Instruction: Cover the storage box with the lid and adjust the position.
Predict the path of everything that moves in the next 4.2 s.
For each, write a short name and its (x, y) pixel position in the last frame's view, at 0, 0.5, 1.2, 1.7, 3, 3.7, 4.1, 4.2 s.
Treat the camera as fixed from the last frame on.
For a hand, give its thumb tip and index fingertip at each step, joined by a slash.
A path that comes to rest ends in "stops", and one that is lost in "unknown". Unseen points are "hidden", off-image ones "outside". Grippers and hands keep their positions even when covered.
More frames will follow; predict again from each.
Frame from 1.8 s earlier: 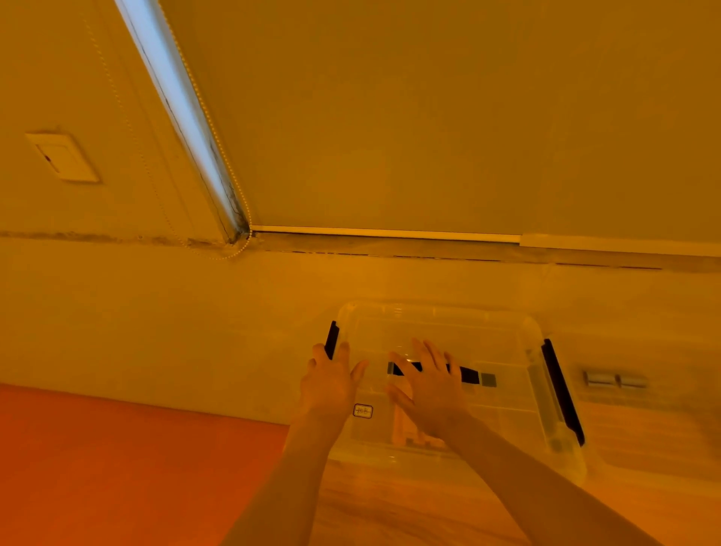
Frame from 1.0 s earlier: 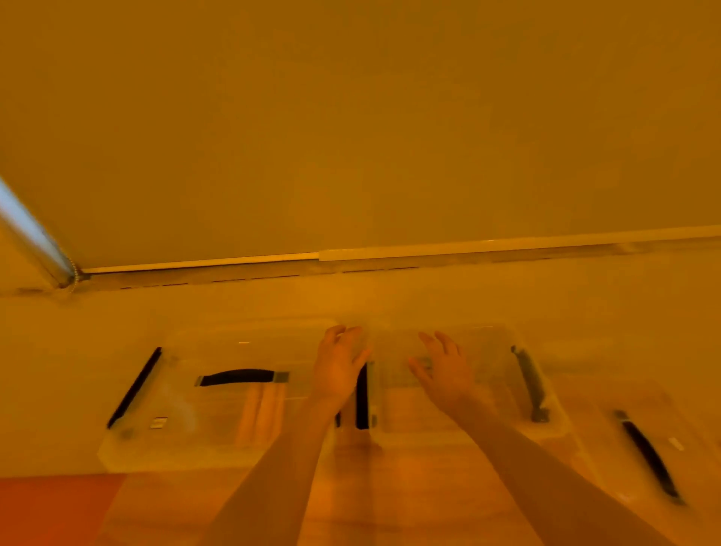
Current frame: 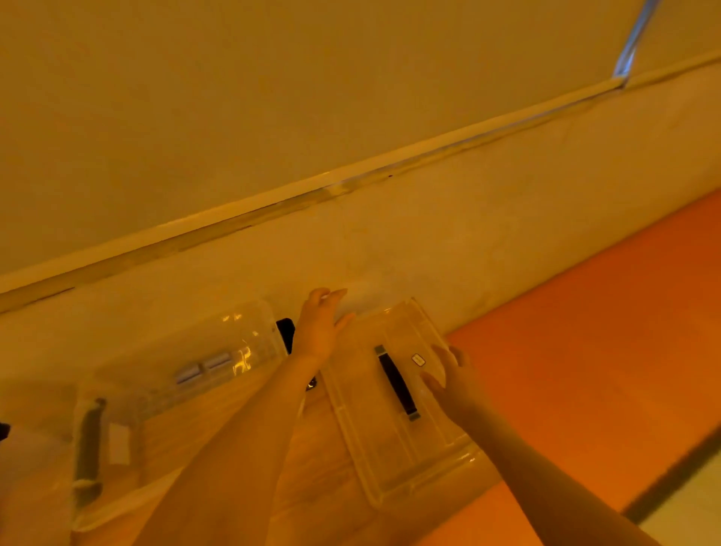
clear plastic lid with black handle: (397, 388) (397, 388) (393, 389) (400, 392) (323, 354) (185, 399) stops
left hand: (350, 311)/(342, 288) (380, 313)/(384, 294) (391, 346)/(393, 308) (388, 361)/(391, 319) (289, 346)/(238, 322) (144, 406)/(87, 395) (141, 406)/(88, 395) (144, 405)/(95, 393)
right hand: (419, 370)/(432, 340) (433, 386)/(461, 371) (432, 434)/(480, 436) (430, 421)/(477, 431) (359, 332)/(401, 296) (213, 371)/(254, 326) stops

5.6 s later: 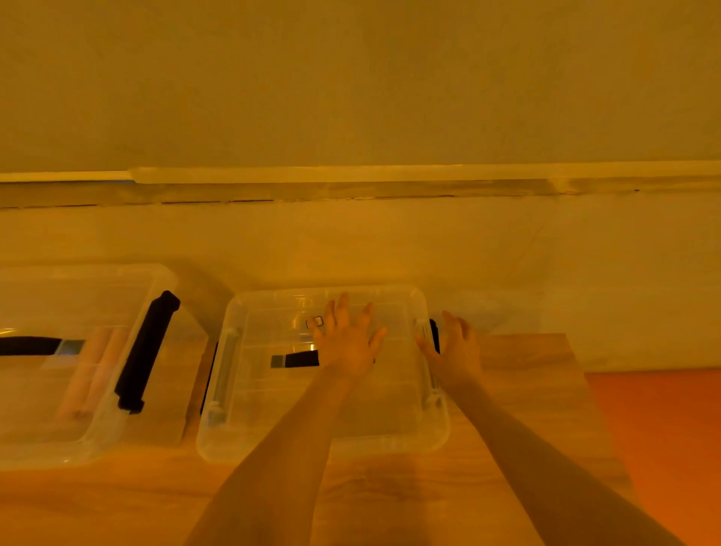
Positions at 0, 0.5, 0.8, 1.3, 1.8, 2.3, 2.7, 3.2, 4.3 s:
left hand: (382, 325)/(368, 297) (382, 326)/(368, 296) (383, 326)/(368, 296) (382, 326)/(369, 296) (380, 326)/(368, 296) (381, 326)/(368, 295) (372, 329)/(363, 306) (261, 353)/(253, 323) (272, 349)/(255, 312)
right hand: (417, 333)/(446, 310) (409, 329)/(448, 325) (409, 329)/(431, 346) (413, 335)/(428, 339) (415, 328)/(440, 307) (418, 332)/(436, 305) (401, 326)/(412, 291) (317, 354)/(334, 349) (350, 353)/(359, 333)

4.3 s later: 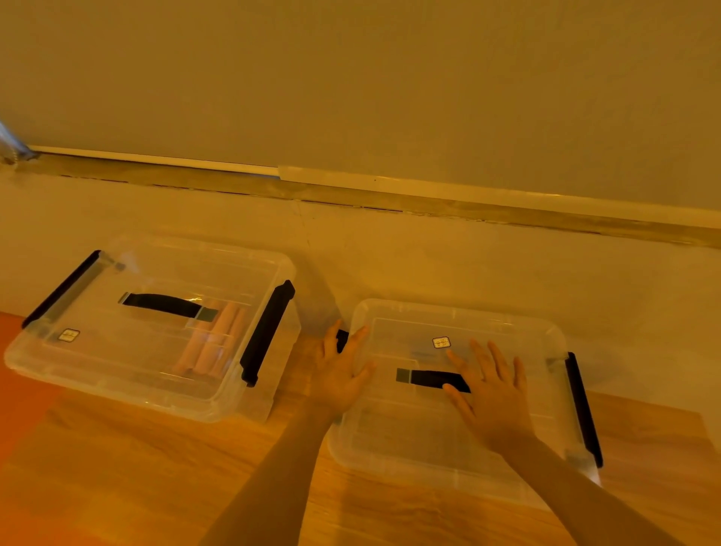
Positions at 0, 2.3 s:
left hand: (375, 355)/(362, 316) (364, 338)/(368, 297)
right hand: (448, 377)/(455, 358) (455, 366)/(453, 339)

